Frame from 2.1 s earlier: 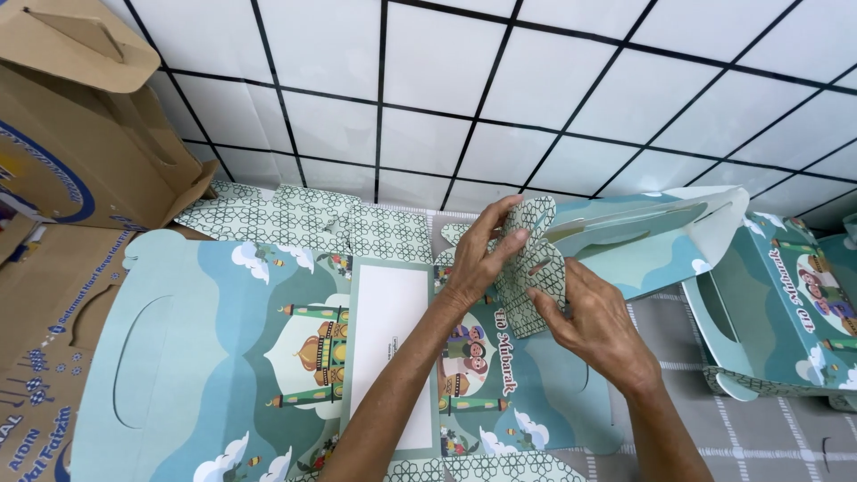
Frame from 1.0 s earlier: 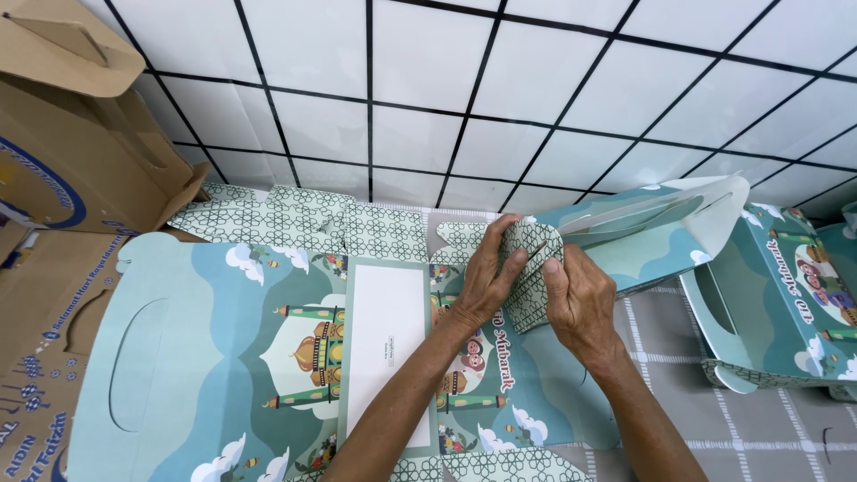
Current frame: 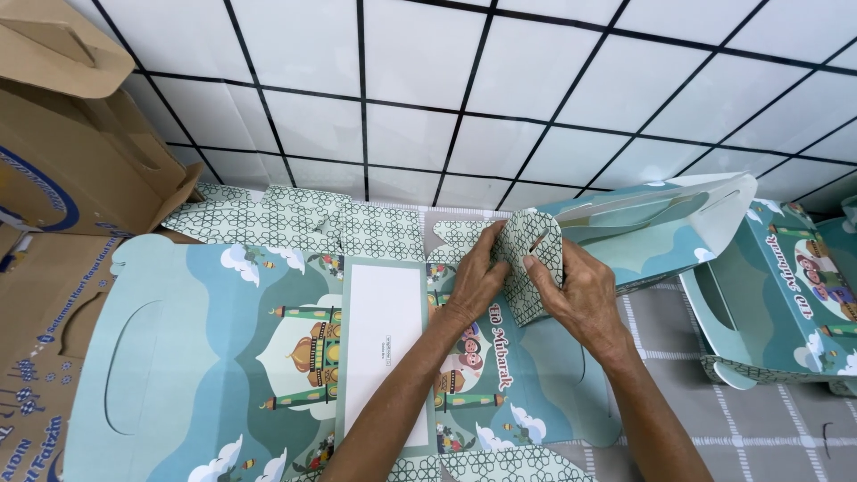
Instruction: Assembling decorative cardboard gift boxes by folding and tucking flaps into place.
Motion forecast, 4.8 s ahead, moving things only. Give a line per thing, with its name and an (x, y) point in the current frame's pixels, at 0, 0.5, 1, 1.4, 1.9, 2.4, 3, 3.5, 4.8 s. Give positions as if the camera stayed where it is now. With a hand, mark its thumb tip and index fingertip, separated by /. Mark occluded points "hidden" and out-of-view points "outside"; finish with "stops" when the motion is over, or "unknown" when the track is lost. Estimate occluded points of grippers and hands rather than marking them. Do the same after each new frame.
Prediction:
teal Eid Mubarak gift box with handle: (621, 244) (629, 243) (635, 247) (633, 246) (630, 253) (609, 275) (597, 290) (598, 284) (601, 283)
left hand: (503, 268)/(507, 219) (523, 270)/(508, 219) (555, 291)/(520, 233) (550, 285)/(521, 229) (552, 277)/(521, 220) (492, 235)/(491, 193) (483, 220)/(486, 188) (562, 273)/(565, 257) (567, 217)/(567, 217)
right hand: (528, 255)/(541, 253) (520, 261)/(536, 257) (529, 264)/(533, 261) (653, 215)/(654, 187) (590, 226)/(601, 222) (620, 229)/(605, 229) (616, 280)/(603, 234) (600, 268)/(594, 219) (625, 273)/(610, 201)

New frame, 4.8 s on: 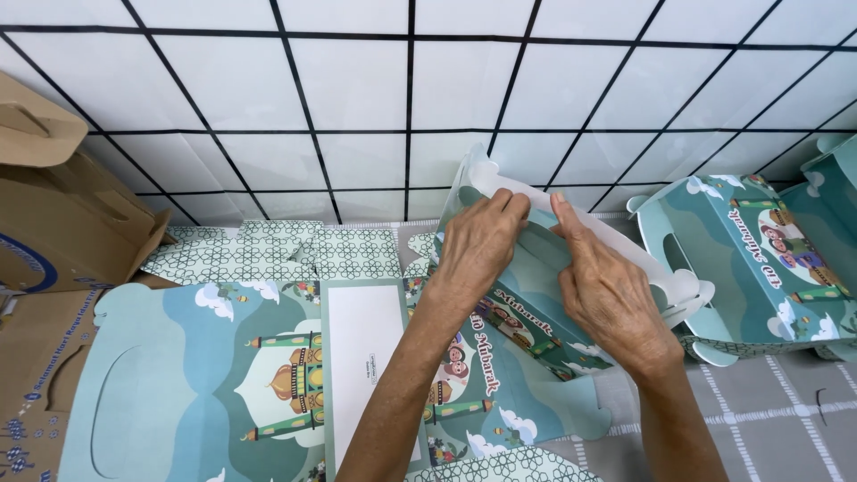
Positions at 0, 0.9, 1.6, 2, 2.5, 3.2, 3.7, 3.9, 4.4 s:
teal Eid Mubarak gift box with handle: (557, 278) (552, 274) (552, 274) (549, 275) (541, 278) (535, 283) stops
left hand: (521, 219)/(522, 219) (523, 230)/(519, 228) (507, 237)/(518, 229) (510, 237)/(513, 223) (507, 228)/(510, 219) (500, 229)/(507, 223) (492, 237)/(496, 235) (492, 235)/(497, 235) (480, 227)/(484, 224)
right hand: (575, 266)/(551, 200) (571, 248)/(548, 195) (548, 275)/(521, 213) (657, 233)/(648, 187) (661, 225)/(597, 241) (501, 294)/(503, 196) (529, 277)/(510, 204) (534, 271)/(511, 201) (528, 263)/(512, 208)

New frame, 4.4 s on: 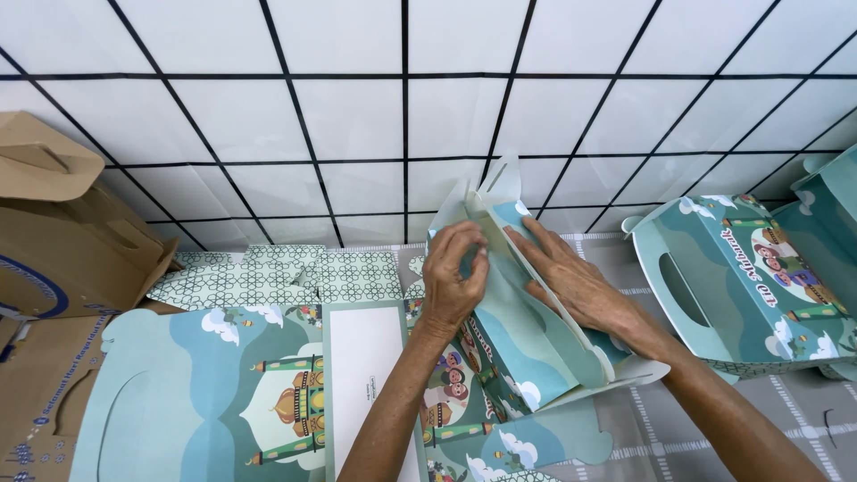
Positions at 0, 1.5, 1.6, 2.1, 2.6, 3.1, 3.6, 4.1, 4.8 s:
teal Eid Mubarak gift box with handle: (530, 303) (528, 301) (527, 302) (524, 297) (515, 296) (514, 290) (513, 288) (514, 281) (517, 278)
left hand: (475, 249)/(479, 246) (503, 265)/(435, 201) (501, 264)/(436, 201) (496, 251)/(439, 203) (493, 254)/(441, 205) (487, 253)/(443, 206) (486, 253)/(451, 209) (483, 289)/(479, 259) (515, 371)/(492, 372)
right hand: (523, 283)/(507, 230) (518, 266)/(508, 231) (526, 266)/(514, 231) (529, 259)/(519, 224) (530, 271)/(529, 230) (546, 399)/(557, 319) (534, 392)/(545, 330) (530, 385)/(539, 329) (545, 379)/(542, 354)

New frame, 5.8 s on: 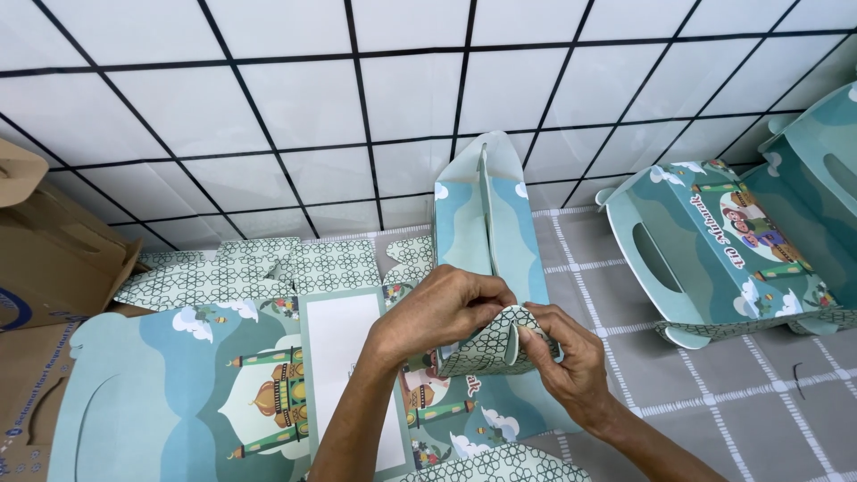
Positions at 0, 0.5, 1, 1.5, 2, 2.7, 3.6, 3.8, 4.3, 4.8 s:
left hand: (504, 306)/(512, 316) (506, 331)/(526, 292) (506, 331)/(522, 302) (510, 342)/(525, 313) (509, 341)/(566, 275) (481, 344)/(554, 280) (489, 344)/(547, 282) (493, 345)/(548, 281) (516, 342)/(542, 285) (465, 250)/(449, 208)
right hand: (523, 333)/(518, 325) (534, 325)/(536, 300) (508, 356)/(530, 354) (537, 337)/(550, 352) (542, 333)/(555, 350) (485, 404)/(485, 400) (487, 392)/(485, 394) (483, 397)/(492, 403) (572, 373)/(556, 369) (530, 299)/(525, 248)

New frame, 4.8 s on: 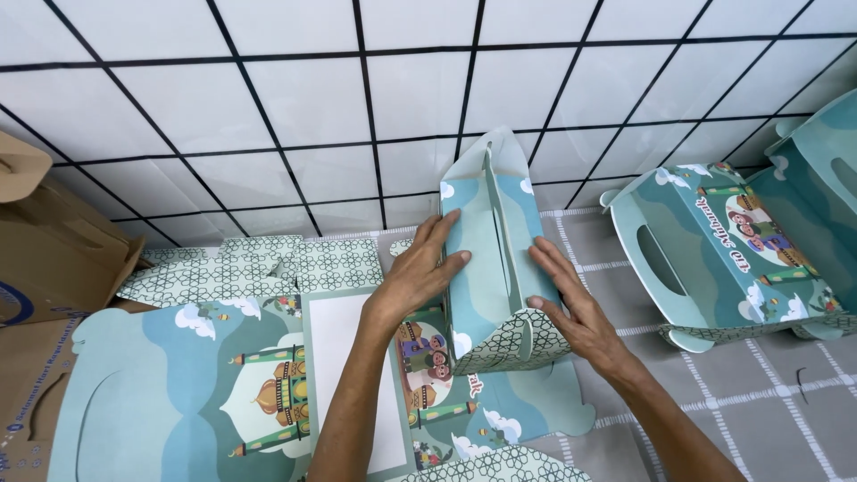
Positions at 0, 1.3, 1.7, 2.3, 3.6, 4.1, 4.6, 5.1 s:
teal Eid Mubarak gift box with handle: (498, 260) (474, 286) (475, 278) (474, 276) (474, 272) (491, 266) (537, 272) (539, 270)
left hand: (468, 251)/(453, 208) (394, 218)/(391, 191) (379, 221)/(390, 201) (384, 222)/(383, 190) (381, 212)/(390, 198) (417, 235)/(392, 187) (432, 236)/(431, 197) (444, 255)/(438, 197)
right hand: (534, 301)/(529, 249) (576, 344)/(567, 337) (612, 291)/(615, 243) (578, 317)/(619, 227) (546, 345)/(581, 252) (578, 301)/(588, 233) (582, 258)/(593, 216) (481, 242)/(475, 237)

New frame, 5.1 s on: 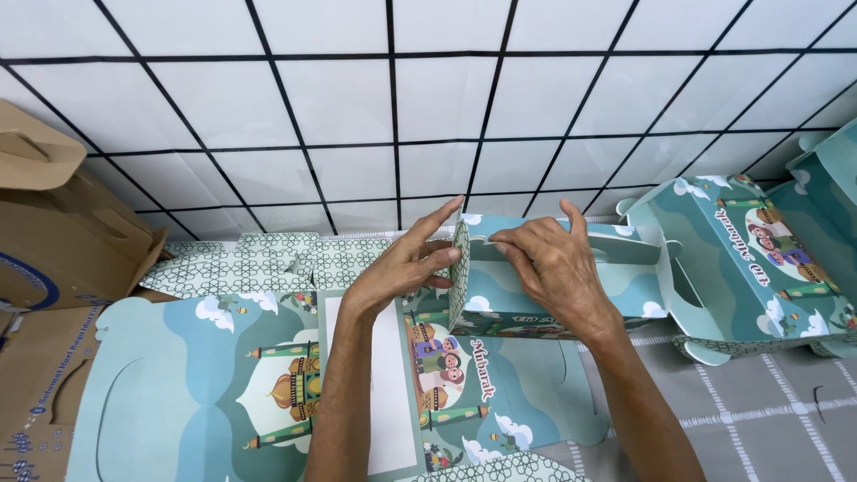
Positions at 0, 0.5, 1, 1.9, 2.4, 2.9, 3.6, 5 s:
teal Eid Mubarak gift box with handle: (560, 276) (572, 280) (579, 280) (560, 267) (565, 267) (568, 264) stops
left hand: (467, 257)/(461, 199) (467, 265)/(468, 207) (460, 271)/(488, 220) (493, 297)/(483, 287) (491, 300)/(486, 287) (508, 299)/(500, 287) (513, 302)/(501, 295) (502, 299)/(502, 290)
right hand: (501, 245)/(495, 241) (515, 240)/(512, 232) (492, 303)/(507, 294) (538, 323)/(555, 343) (524, 316)/(555, 344) (536, 311)/(547, 332) (532, 314)/(538, 326) (534, 282)/(523, 282)

